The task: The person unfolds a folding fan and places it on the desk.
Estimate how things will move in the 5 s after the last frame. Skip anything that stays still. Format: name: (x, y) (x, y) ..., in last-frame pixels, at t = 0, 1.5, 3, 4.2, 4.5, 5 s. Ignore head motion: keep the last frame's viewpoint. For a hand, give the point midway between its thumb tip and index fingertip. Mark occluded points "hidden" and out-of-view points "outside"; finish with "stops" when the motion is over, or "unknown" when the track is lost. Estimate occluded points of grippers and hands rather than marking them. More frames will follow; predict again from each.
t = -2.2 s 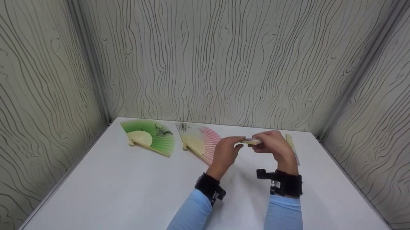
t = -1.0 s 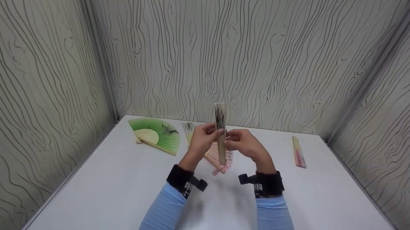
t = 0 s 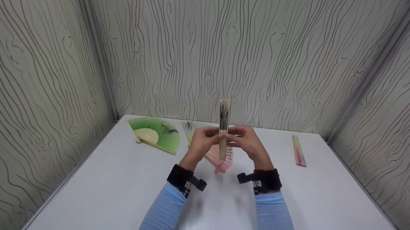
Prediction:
white folding fan with red blossoms and birds: (224, 128) (224, 120) (223, 106) (210, 104) (211, 105) (216, 117)
left hand: (229, 137) (218, 135) (207, 128) (206, 129) (206, 128) (208, 132)
right hand: (228, 139) (238, 137) (247, 129) (235, 129) (245, 129) (257, 153)

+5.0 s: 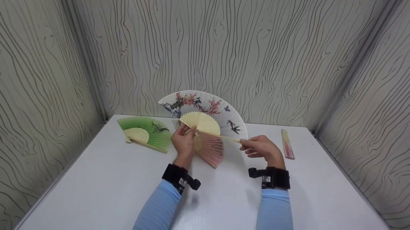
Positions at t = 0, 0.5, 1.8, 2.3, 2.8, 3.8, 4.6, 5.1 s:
white folding fan with red blossoms and birds: (205, 115) (244, 130) (250, 141) stops
left hand: (197, 130) (234, 138) (239, 148) (245, 152) (244, 152) (243, 153) (264, 143) (292, 158)
right hand: (245, 150) (281, 170) (275, 180) (275, 179) (274, 179) (273, 180) (309, 142) (303, 154)

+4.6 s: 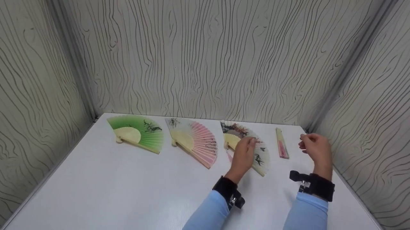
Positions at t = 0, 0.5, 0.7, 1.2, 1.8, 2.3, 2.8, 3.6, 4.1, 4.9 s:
pink and white folding fan with dark branches: (282, 143) (282, 143) (282, 143) (281, 143) (281, 143) (281, 151) (288, 156) (235, 137) (215, 137) (208, 136)
left hand: (259, 144) (287, 158) (288, 157) (293, 158) (288, 152) (305, 168) (298, 173) (239, 140) (218, 139) (217, 143)
right hand: (304, 142) (297, 153) (295, 154) (293, 155) (296, 153) (299, 169) (299, 175) (252, 155) (233, 149) (213, 150)

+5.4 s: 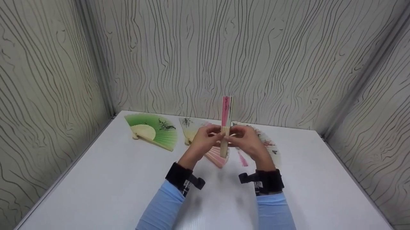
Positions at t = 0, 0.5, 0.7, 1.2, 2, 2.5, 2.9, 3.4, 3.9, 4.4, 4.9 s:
pink and white folding fan with dark branches: (225, 126) (226, 125) (227, 122) (226, 119) (224, 115) (222, 106) (218, 103) (216, 104) (212, 106) (223, 115) (271, 119)
left hand: (230, 137) (229, 136) (229, 135) (224, 135) (218, 133) (209, 124) (204, 123) (209, 127) (206, 126) (212, 129) (259, 122)
right hand: (229, 140) (232, 134) (234, 135) (236, 134) (241, 133) (247, 128) (244, 126) (241, 128) (261, 129) (266, 154) (305, 162)

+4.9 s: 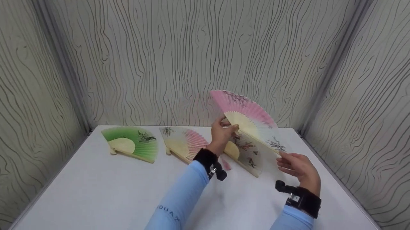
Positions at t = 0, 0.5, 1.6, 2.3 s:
pink and white folding fan with dark branches: (249, 121) (273, 127) (284, 151) (283, 153)
left hand: (237, 126) (261, 136) (276, 159) (267, 152)
right hand: (283, 160) (308, 163) (318, 182) (314, 186)

